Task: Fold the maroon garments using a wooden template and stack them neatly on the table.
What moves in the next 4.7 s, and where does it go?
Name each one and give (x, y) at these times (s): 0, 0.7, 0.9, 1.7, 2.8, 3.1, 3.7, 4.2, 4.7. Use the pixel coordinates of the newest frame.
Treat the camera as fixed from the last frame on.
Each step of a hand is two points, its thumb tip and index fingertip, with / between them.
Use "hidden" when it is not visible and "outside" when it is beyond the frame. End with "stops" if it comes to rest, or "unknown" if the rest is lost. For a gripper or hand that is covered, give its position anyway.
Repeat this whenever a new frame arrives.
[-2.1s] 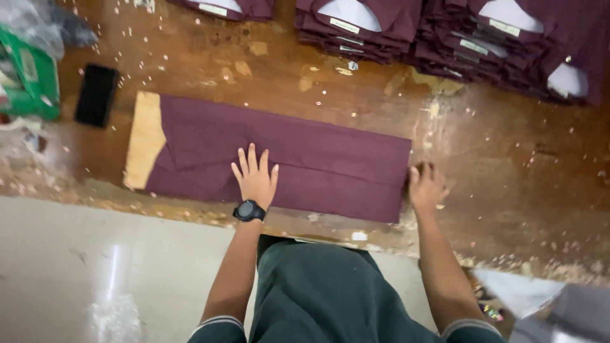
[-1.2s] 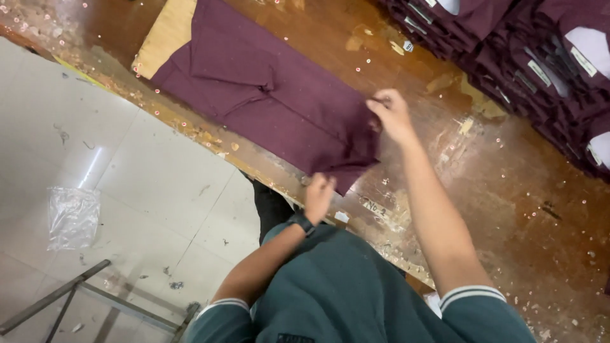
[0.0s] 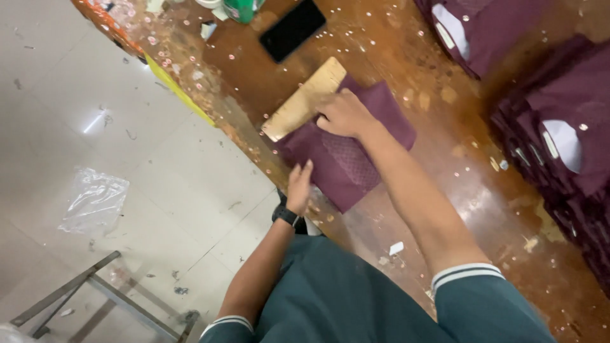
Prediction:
maroon shirt: (348, 148) (342, 133) (357, 155) (362, 172) (361, 140) (360, 142) (366, 113) outside outside
wooden folding board: (305, 99) (343, 95) (376, 198) (357, 209) (440, 242) (470, 222) stops
left hand: (306, 166)/(304, 165) (292, 151)/(281, 150) (301, 196)/(302, 193) (316, 201)/(306, 193) (308, 154)/(301, 151) (304, 150)/(297, 147) (314, 109)/(310, 102) outside outside
right hand: (321, 122)/(322, 116) (401, 102)/(398, 93) (432, 156)/(422, 148) (405, 190)/(415, 177) (423, 283)/(426, 287) (401, 184)/(411, 179) (379, 147)/(393, 136) (408, 35)/(412, 12) outside

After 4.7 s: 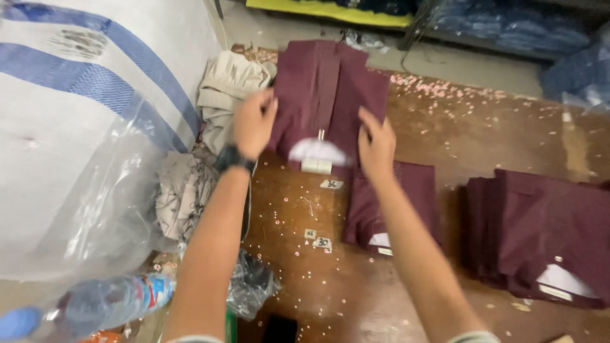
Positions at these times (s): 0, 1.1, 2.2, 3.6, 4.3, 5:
maroon shirt: (327, 110) (224, 227) hidden hidden hidden hidden
left hand: (275, 102)/(273, 97) outside outside outside outside outside
right hand: (364, 130)/(359, 114) outside outside outside outside outside

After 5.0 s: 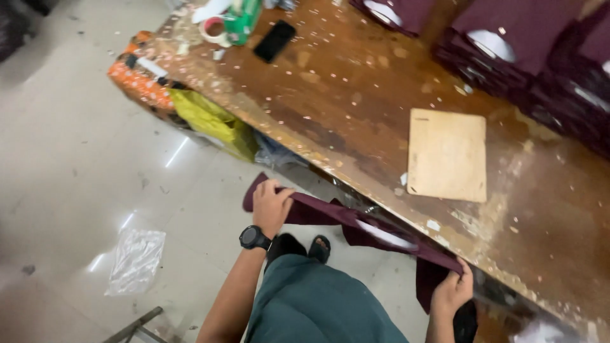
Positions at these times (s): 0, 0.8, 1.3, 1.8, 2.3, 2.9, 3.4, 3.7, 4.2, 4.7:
wooden folding board: (447, 155) (447, 155) (447, 155) hidden hidden hidden outside (464, 160) (333, 121) (316, 86)
maroon shirt: (357, 227) (413, 95) (376, 101) (396, 120) stops
left hand: (287, 198)/(294, 190) (294, 134)/(284, 122) (337, 81)/(341, 68) (436, 51)/(457, 40) (422, 147)/(430, 135) (421, 154)/(430, 139) (419, 153)/(428, 137) (387, 120)/(394, 108) (263, 84)/(265, 80) (271, 79)/(266, 74)
right hand: (458, 270)/(459, 258) (374, 32)/(380, 9) (418, 144)/(432, 140) (447, 141)/(461, 138) (512, 191)/(521, 189) (496, 177)/(503, 185) outside (520, 174)/(523, 173) (370, 91)/(372, 93) (353, 98)/(361, 88)

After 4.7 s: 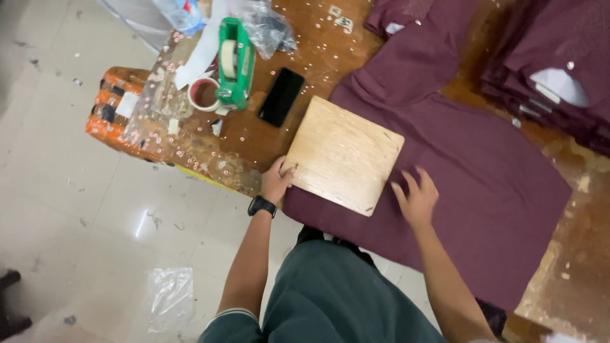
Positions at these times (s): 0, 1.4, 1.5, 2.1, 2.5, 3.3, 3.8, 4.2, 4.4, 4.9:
wooden folding board: (343, 155) (354, 132) stops
maroon shirt: (438, 186) (444, 194) (449, 182) (443, 171) stops
left hand: (293, 169)/(284, 156) (335, 189)/(324, 174) (342, 152)/(337, 141) (386, 205)/(397, 189) (390, 203)/(398, 187) (410, 206)/(409, 189) (516, 284)/(530, 277) stops
right hand: (395, 185)/(405, 173) (561, 313)/(556, 308) (572, 293)/(565, 286) (395, 230)/(406, 213) (464, 250)/(476, 237) (531, 277)/(547, 266) (545, 277)/(557, 277) (545, 275)/(552, 279) (552, 277)/(555, 282) outside

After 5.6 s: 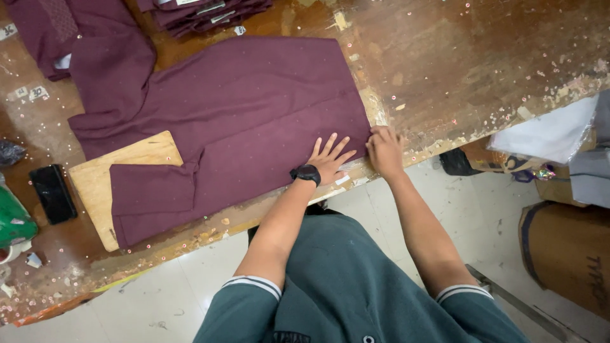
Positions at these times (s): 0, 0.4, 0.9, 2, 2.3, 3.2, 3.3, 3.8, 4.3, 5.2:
maroon shirt: (234, 128) (234, 128) (234, 128) (234, 128) (234, 128) (234, 128) (234, 128) (219, 125) (227, 122) (240, 158)
left hand: (344, 173)/(354, 151) (343, 173)/(353, 151) (344, 170)/(353, 148) (346, 172)/(354, 150) (346, 172)/(355, 150) (188, 194)/(182, 178) (185, 187)/(179, 171) (72, 101)/(52, 98) (92, 99)/(73, 100) (122, 217)/(121, 219)
right hand: (366, 144)/(372, 145) (443, 128)/(440, 126) (335, 93)/(344, 91) (361, 144)/(367, 139) (366, 139)/(368, 142) (307, 130)/(309, 119) (320, 110)/(323, 93) (197, 62)/(181, 41) (270, 32)/(272, 19) (357, 133)/(357, 127)

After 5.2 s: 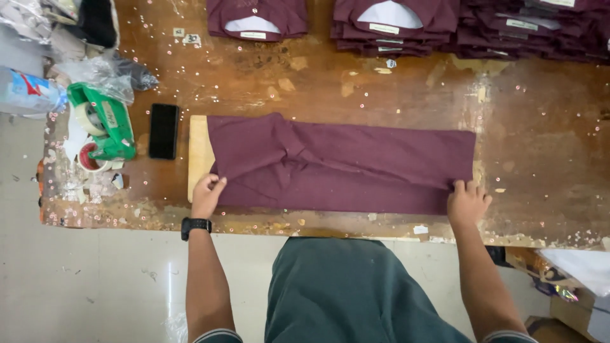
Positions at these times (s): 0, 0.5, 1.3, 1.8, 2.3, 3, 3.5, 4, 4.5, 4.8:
maroon shirt: (341, 169) (335, 170) (335, 170) (335, 170) (330, 165) (342, 183) (326, 189) (333, 187) (318, 186) (275, 183)
left hand: (227, 178)/(221, 179) (293, 145)/(288, 130) (306, 161)/(302, 143) (329, 169)/(324, 153) (439, 210)/(435, 189) (466, 216)/(468, 197) (377, 208)/(373, 206) (401, 224)/(386, 216) (394, 219)/(387, 206) (330, 204)/(329, 196)
right hand: (457, 193)/(459, 188) (421, 201)/(427, 188) (370, 176)/(377, 156) (481, 155)/(497, 149) (469, 130)/(467, 130) (467, 147)/(467, 136) (406, 163)/(399, 145) (433, 186)/(415, 183) (413, 181)/(402, 179) (324, 170)/(323, 165)

